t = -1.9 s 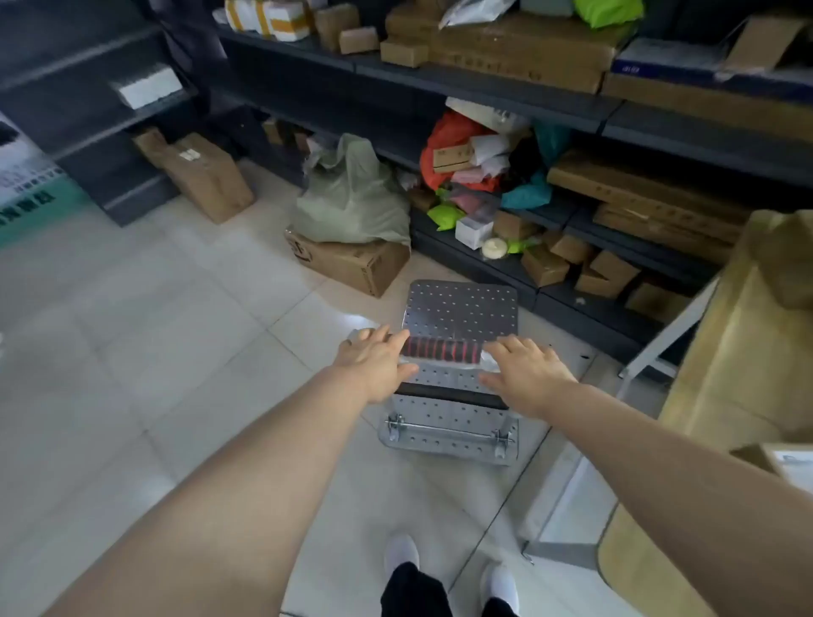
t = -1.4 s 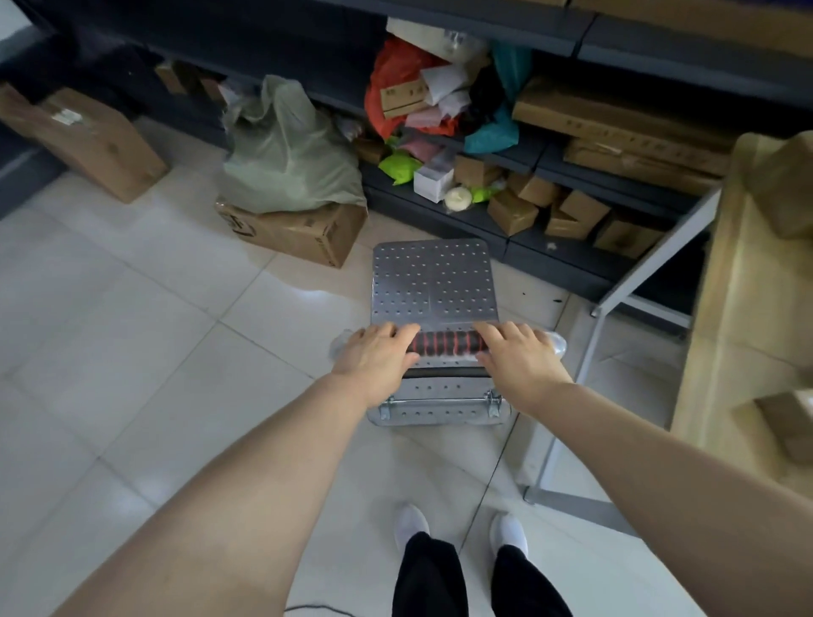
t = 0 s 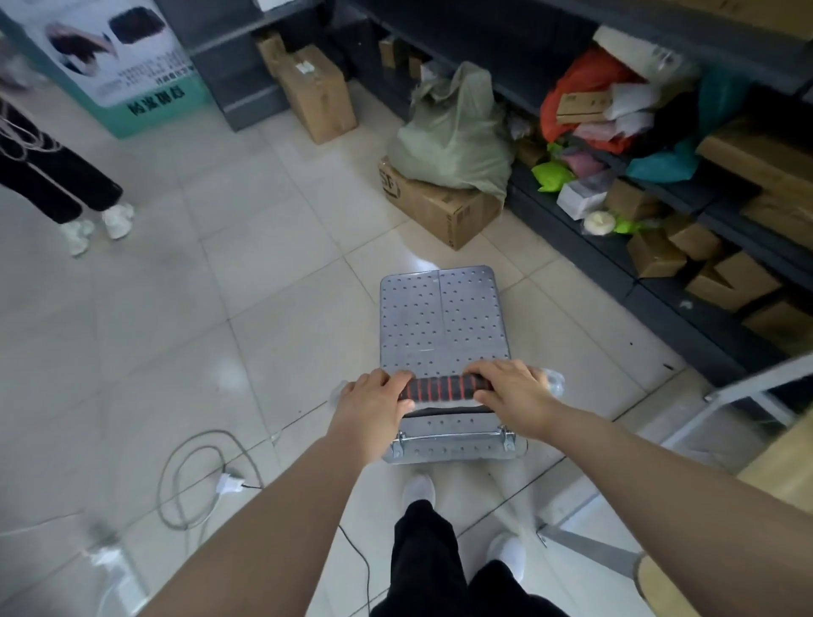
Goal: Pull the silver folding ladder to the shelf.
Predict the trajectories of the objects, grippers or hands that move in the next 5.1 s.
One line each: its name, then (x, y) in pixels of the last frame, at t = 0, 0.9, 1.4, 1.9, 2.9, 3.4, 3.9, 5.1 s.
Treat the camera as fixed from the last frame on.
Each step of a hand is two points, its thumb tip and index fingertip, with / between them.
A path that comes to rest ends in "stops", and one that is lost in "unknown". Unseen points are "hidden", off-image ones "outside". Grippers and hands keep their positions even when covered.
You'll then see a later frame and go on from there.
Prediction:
silver folding platform trolley: (445, 364) (361, 303) (362, 228) (348, 190) (277, 117) (251, 87) (230, 63) (174, 34)
left hand: (408, 395)/(410, 372) (339, 303)/(338, 293) (337, 232)/(334, 229) (326, 187)/(321, 187) (250, 111)/(249, 111) (235, 74)/(234, 76) (218, 50)/(215, 53) (159, 25)/(157, 28)
right hand: (474, 386)/(462, 370) (390, 277)/(381, 270) (379, 209)/(373, 207) (362, 165)/(360, 165) (283, 98)/(281, 99) (262, 61)/(259, 62) (239, 36)/(236, 37) (173, 11)/(171, 13)

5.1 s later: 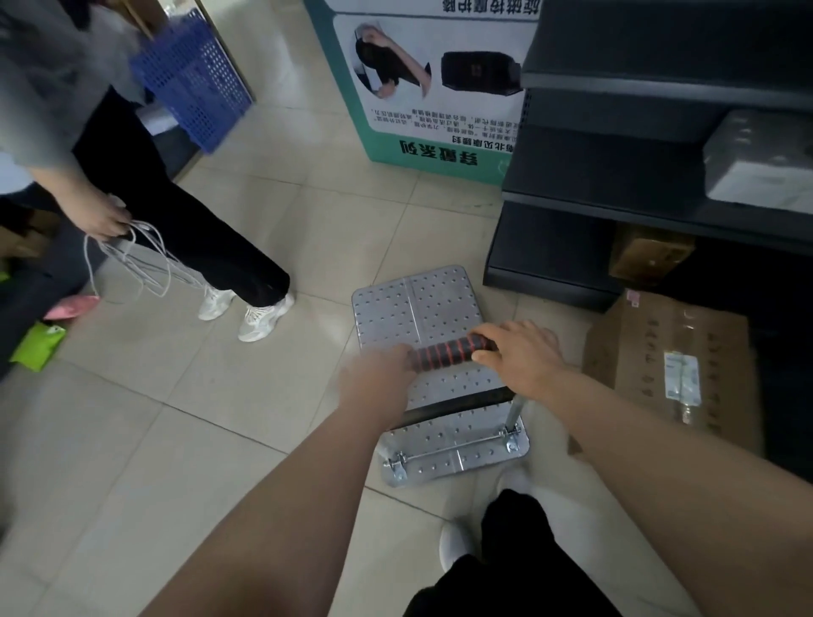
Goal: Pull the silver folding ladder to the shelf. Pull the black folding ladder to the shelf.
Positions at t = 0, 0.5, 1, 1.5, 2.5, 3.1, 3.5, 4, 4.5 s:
silver folding platform trolley: (436, 373) (405, 262) (369, 197) (358, 160) (370, 164) (370, 164) hidden hidden hidden
left hand: (410, 368)/(407, 353) (366, 248)/(366, 240) (345, 175)/(346, 171) (329, 143)/(330, 136) (366, 128)/(371, 106) (462, 281)/(489, 273) outside outside unknown
right hand: (474, 347)/(471, 331) (425, 236)/(421, 225) (397, 166)/(394, 158) (377, 135)/(377, 126) (409, 141)/(417, 123) (479, 364)/(516, 374) outside unknown

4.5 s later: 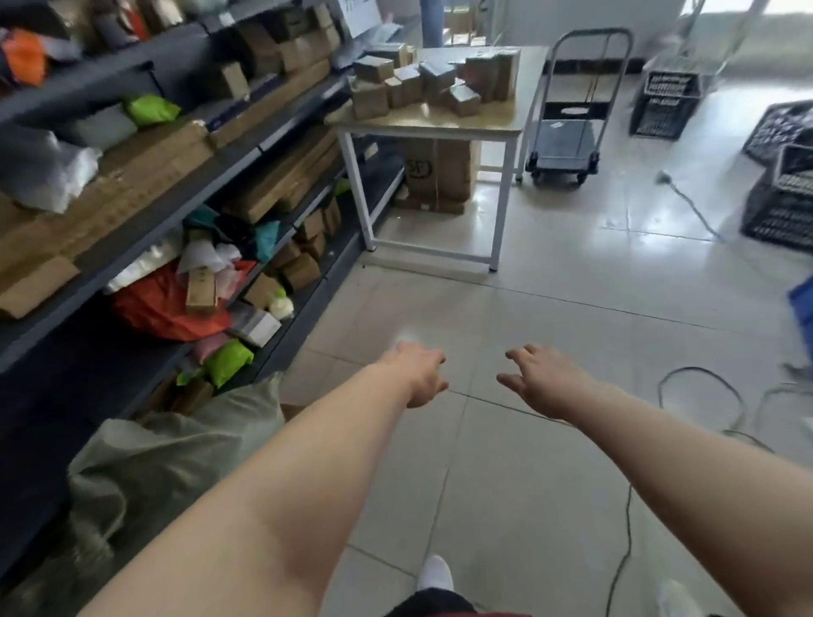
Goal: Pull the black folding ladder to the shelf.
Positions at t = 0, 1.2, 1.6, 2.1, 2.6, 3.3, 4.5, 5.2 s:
left hand: (448, 377)/(440, 351) (499, 190)/(497, 185) (519, 139)/(521, 136) (556, 88)/(555, 85) (581, 63)/(579, 61) (583, 30)/(580, 29) (586, 27)/(587, 21) (591, 37)/(586, 40)
right hand: (498, 372)/(508, 351) (522, 197)/(531, 196) (535, 151)/(547, 151) (580, 92)/(588, 92) (603, 61)/(610, 61) (593, 32)/(599, 36) (598, 26)/(605, 30) (608, 32)/(614, 28)

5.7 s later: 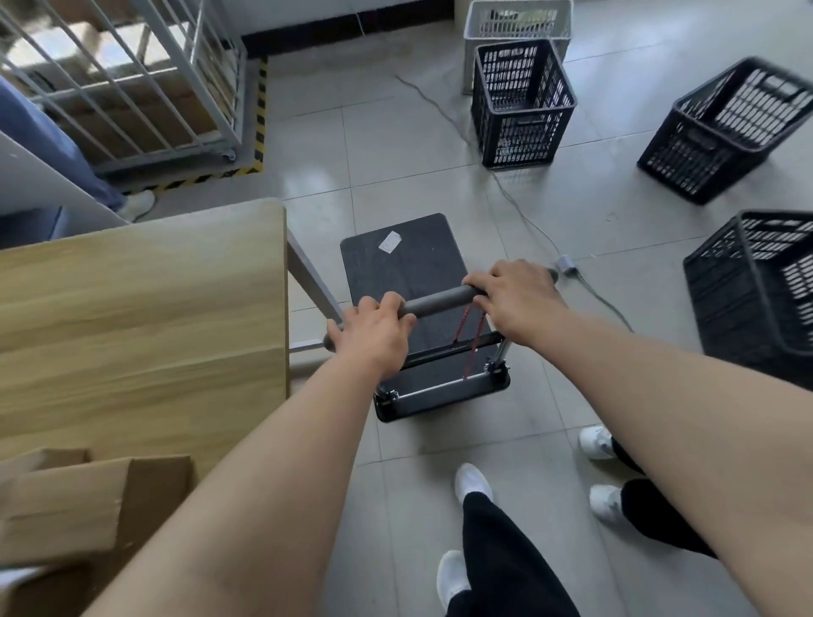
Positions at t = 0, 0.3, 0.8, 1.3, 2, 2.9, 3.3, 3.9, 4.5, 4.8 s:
black folding platform trolley: (427, 317) (445, 364) (472, 444) (489, 543) outside outside outside outside outside outside
left hand: (407, 311)/(399, 311) (433, 413)/(422, 408) outside outside outside unknown
right hand: (472, 287)/(465, 280) (510, 400)/(502, 387) outside/(588, 589) outside outside unknown

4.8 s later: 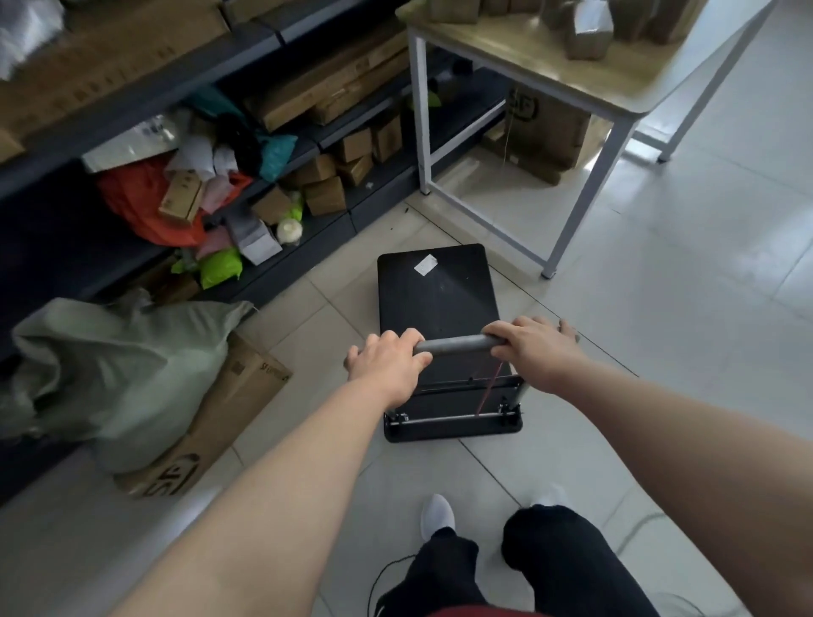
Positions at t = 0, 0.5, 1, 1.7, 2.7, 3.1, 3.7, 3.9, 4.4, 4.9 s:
black folding platform trolley: (446, 343) (459, 322) (460, 320) (479, 349) (386, 443) (340, 491) outside outside outside outside
left hand: (423, 349)/(415, 347) (471, 325)/(458, 326) (495, 318)/(482, 321) (576, 327)/(559, 339) (450, 428)/(445, 445) (371, 465)/(372, 483) outside outside outside outside
right hand: (493, 342)/(485, 335) (538, 284)/(519, 278) (557, 253)/(533, 260) (571, 242)/(555, 257) (403, 336)/(396, 356) (302, 384)/(297, 409) (147, 558)/(138, 591) outside outside outside

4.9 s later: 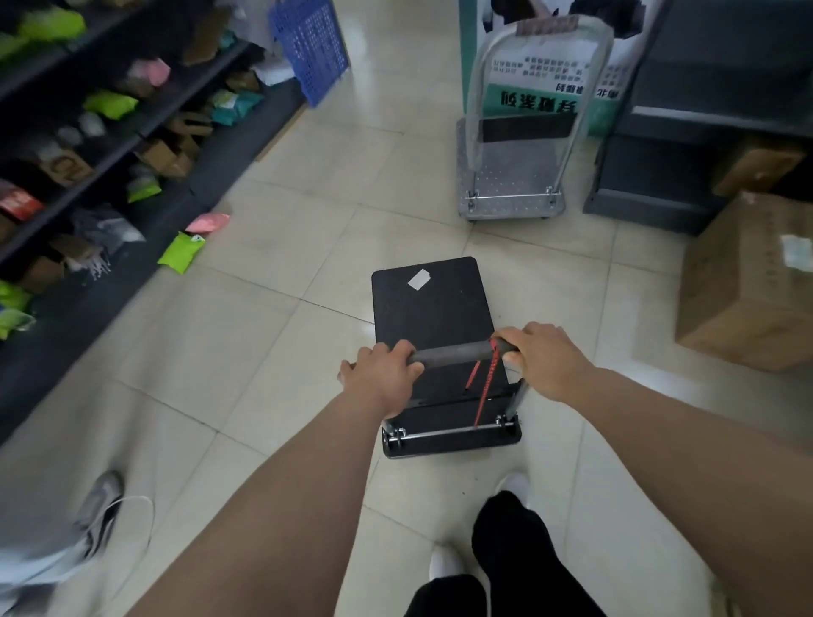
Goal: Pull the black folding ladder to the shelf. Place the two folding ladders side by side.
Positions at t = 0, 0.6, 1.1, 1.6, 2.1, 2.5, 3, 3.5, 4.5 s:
silver folding platform trolley: (517, 146) (517, 146) (517, 146) (517, 146) (517, 146) (517, 146) (517, 146) (513, 159) (511, 168)
black folding platform trolley: (442, 356) (422, 275) (402, 224) (393, 184) (388, 158) (384, 154) stops
left hand: (414, 361)/(406, 359) (399, 213)/(393, 220) (365, 137)/(362, 145) (356, 81)/(354, 89) (357, 49)/(354, 58) (350, 46)/(347, 54) (403, 5)/(402, 4) (499, 2)/(501, 1) (532, 40)/(534, 39)
right hand: (510, 347)/(497, 333) (467, 197)/(460, 195) (424, 126)/(421, 127) (407, 75)/(403, 74) (401, 41)/(398, 41) (393, 37)/(391, 38) (435, 16)/(446, 7) (526, 7)/(539, 1) (572, 31)/(579, 36)

